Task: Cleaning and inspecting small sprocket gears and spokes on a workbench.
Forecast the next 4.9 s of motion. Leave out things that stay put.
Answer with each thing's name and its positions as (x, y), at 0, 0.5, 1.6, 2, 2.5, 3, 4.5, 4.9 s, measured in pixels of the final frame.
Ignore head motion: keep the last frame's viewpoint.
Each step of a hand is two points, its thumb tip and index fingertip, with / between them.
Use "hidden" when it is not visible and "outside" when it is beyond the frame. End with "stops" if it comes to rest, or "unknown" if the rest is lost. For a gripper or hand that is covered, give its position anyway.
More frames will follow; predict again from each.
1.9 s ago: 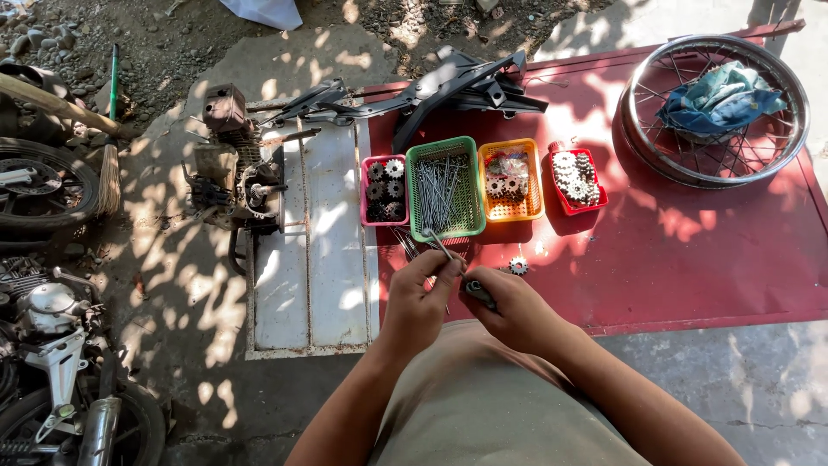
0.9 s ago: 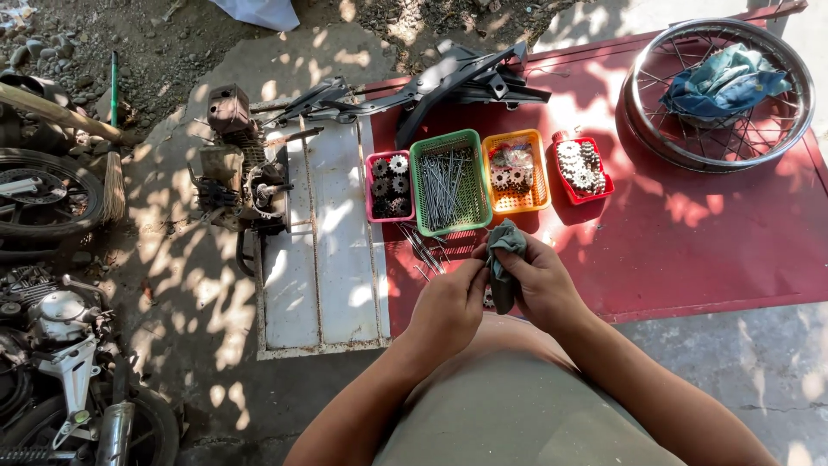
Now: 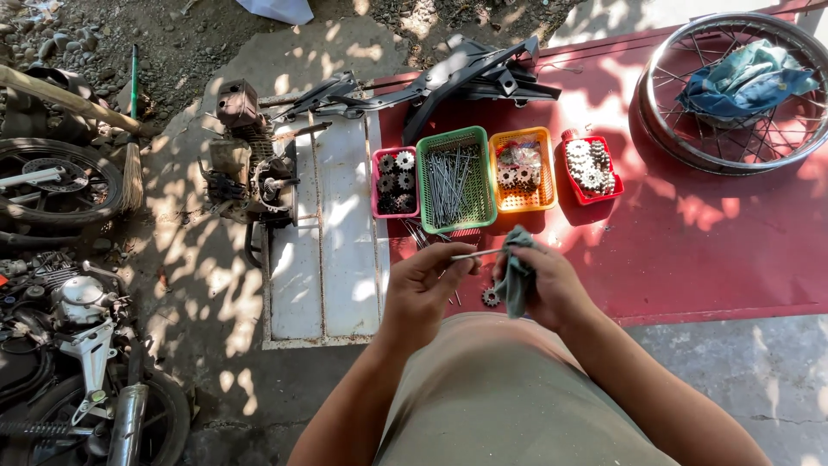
grey-green rag: (516, 268) (516, 254) (493, 255) (546, 220) (483, 288) (499, 280) (546, 268) (495, 278)
metal wheel spoke: (477, 254) (454, 240) (490, 215) (509, 254) (493, 247) (477, 240) (478, 263) (470, 236)
left hand: (468, 267)/(474, 252) (451, 243)/(465, 237) (485, 279)/(497, 277) (493, 293)/(501, 289) (472, 286)/(483, 282) (483, 254)/(491, 250) (456, 277)/(463, 289) (471, 242)/(485, 239)
right hand: (515, 247)/(508, 248) (502, 254)/(502, 218) (467, 263)/(466, 241) (530, 209)/(530, 205) (496, 308)/(459, 263) (502, 296)/(480, 279) (551, 275)/(542, 264) (480, 263)/(479, 273)

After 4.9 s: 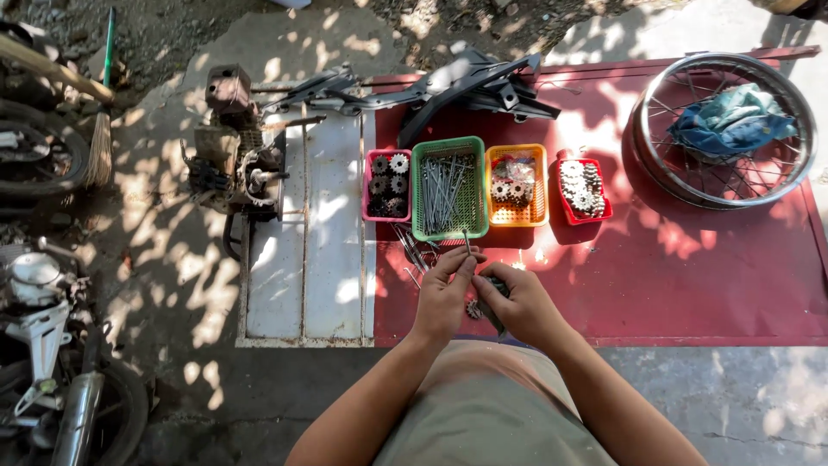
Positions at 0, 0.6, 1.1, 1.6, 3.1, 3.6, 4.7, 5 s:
grey-green rag: (493, 298) (455, 288) (431, 231) (425, 286) (470, 234) (494, 236) (491, 236) (529, 240)
metal wheel spoke: (470, 252) (444, 264) hidden hidden hidden hidden hidden hidden
metal wheel spoke: hidden (409, 252) (409, 252) (406, 258) (464, 231) (493, 250) (499, 259) (504, 251)
left hand: (471, 260)/(485, 257) (448, 276)/(451, 275) (399, 235)/(407, 249) (409, 271)/(422, 285) (466, 254)/(476, 249) (483, 254)/(492, 251) (492, 252)/(498, 259) (465, 265)/(467, 265)
right hand: (478, 281)/(476, 291) (442, 291)/(445, 292) (423, 230)/(428, 232) (413, 284)/(418, 285) (471, 224)/(465, 237) (492, 213)/(487, 227) (496, 226)/(484, 219) (517, 242)/(504, 230)

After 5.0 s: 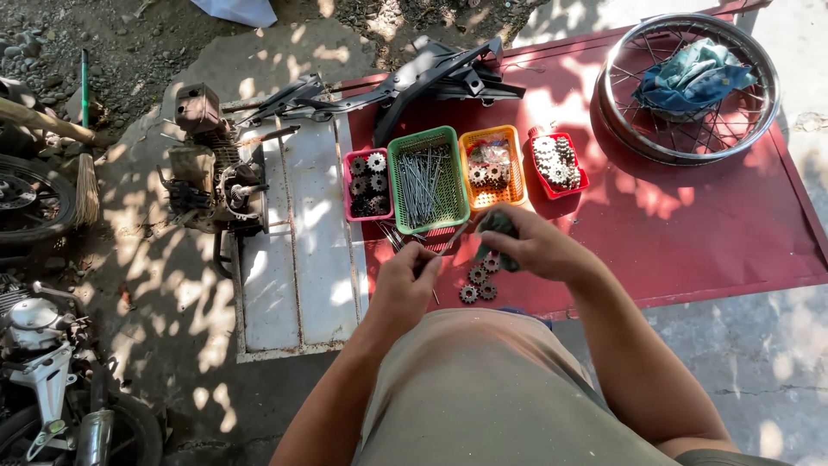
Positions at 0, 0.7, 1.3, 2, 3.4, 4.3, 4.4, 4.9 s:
grey-green rag: (498, 233) (477, 231) (490, 216) (484, 229) (472, 265) (463, 253) (466, 263) (475, 281)
metal wheel spoke: (455, 238) (460, 258) (464, 242) (468, 252) (448, 249) (448, 245) (433, 236) (387, 209)
left hand: (438, 263)/(441, 263) (472, 264)/(475, 274) (467, 249)/(473, 255) (468, 260)/(476, 268) (433, 235)/(430, 251) (447, 229)/(441, 248) (411, 214)/(409, 238) (397, 213)/(415, 213)
right hand: (487, 236)/(474, 226) (481, 239)/(479, 195) (488, 219)/(495, 184) (475, 207)/(469, 202) (453, 261)/(477, 282) (455, 253)/(459, 260) (457, 260)/(462, 269) (468, 283)/(469, 295)

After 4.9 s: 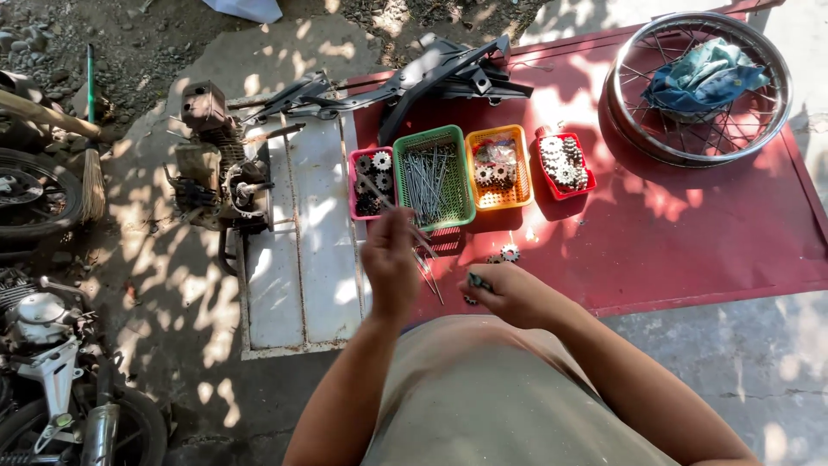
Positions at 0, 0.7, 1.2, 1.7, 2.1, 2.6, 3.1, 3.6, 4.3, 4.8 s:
grey-green rag: (479, 282) (482, 235) (474, 274) (484, 243) (473, 267) (472, 281) (457, 270) (440, 258) (405, 247) (406, 282)
metal wheel spoke: (393, 211) (469, 255) (445, 275) (469, 263) (461, 254) (428, 253) (424, 241) (427, 238) hidden hidden
left hand: (402, 213)/(420, 214) (474, 263)/(466, 283) (418, 277)/(437, 279) (473, 267)/(482, 280) (455, 253)/(463, 246) (398, 224)/(398, 210) (406, 211)/(413, 201) (434, 257)/(437, 258) (379, 253)/(382, 255) (401, 287)/(408, 289)
right hand: (472, 284)/(473, 296) (472, 222)/(465, 231) (469, 280)/(479, 286) (475, 234)/(464, 240) (454, 270)/(462, 273) (457, 284)/(466, 287) (448, 271)/(445, 273) (434, 261)/(435, 266) (397, 250)/(401, 250) (396, 289)/(396, 289)

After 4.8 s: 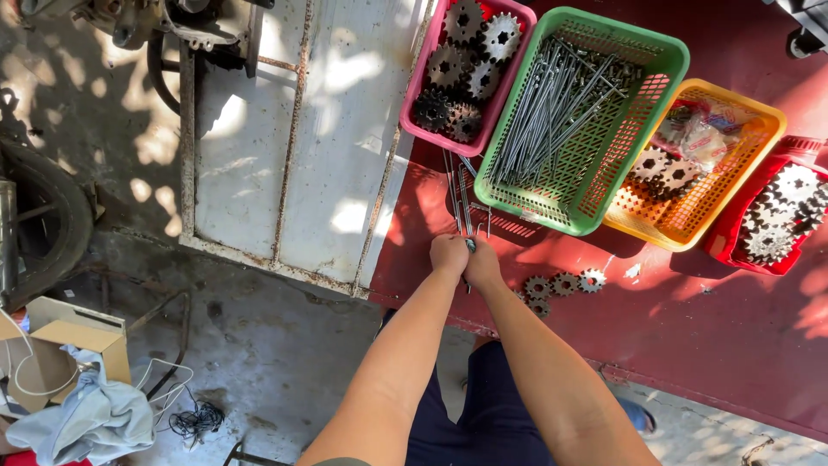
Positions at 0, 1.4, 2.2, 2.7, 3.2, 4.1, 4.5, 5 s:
grey-green rag: (470, 243) outside outside outside hidden hidden hidden outside
metal wheel spoke: (459, 227) outside outside outside outside outside outside outside
left hand: (459, 240)/(466, 239) outside outside outside outside outside outside outside
right hand: (452, 250)/(451, 241) outside/(670, 450) outside outside unknown

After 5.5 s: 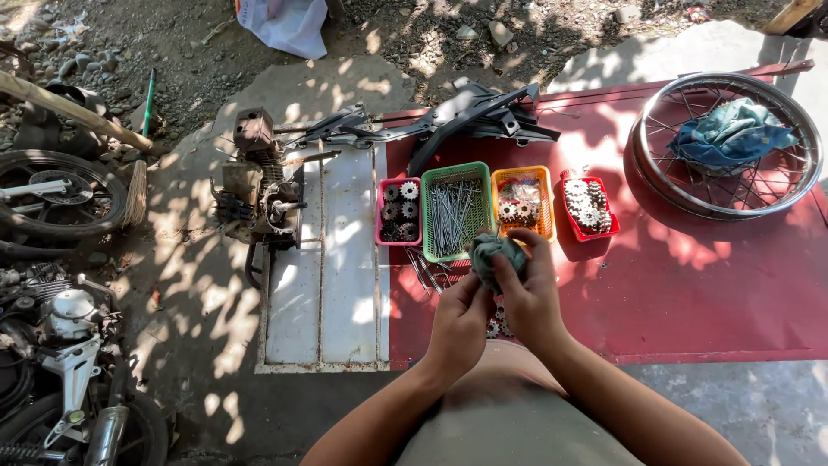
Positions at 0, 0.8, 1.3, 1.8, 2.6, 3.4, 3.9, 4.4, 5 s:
grey-green rag: (495, 258) (494, 269) (484, 281) (474, 295) (503, 294) (470, 300) (528, 253) (517, 287) (604, 234)
metal wheel spoke: (483, 285) (469, 264) (464, 272) (450, 272) (431, 265) (440, 260) (493, 268) (479, 300) (440, 262)
left hand: (487, 282)/(502, 301) (467, 270)/(470, 264) (467, 276)/(468, 273) (435, 269)/(441, 269) (413, 248)/(417, 250) (407, 241)/(415, 234) (460, 262)/(472, 274) (466, 312)/(462, 327) (438, 272)/(450, 269)
right hand: (494, 258)/(507, 232) (487, 280)/(493, 247) (479, 294)/(466, 257) (472, 300)/(456, 283) (490, 302)/(479, 291) (458, 291)/(450, 296) (487, 273)/(484, 273) (499, 281)/(493, 283) (596, 242)/(592, 227)

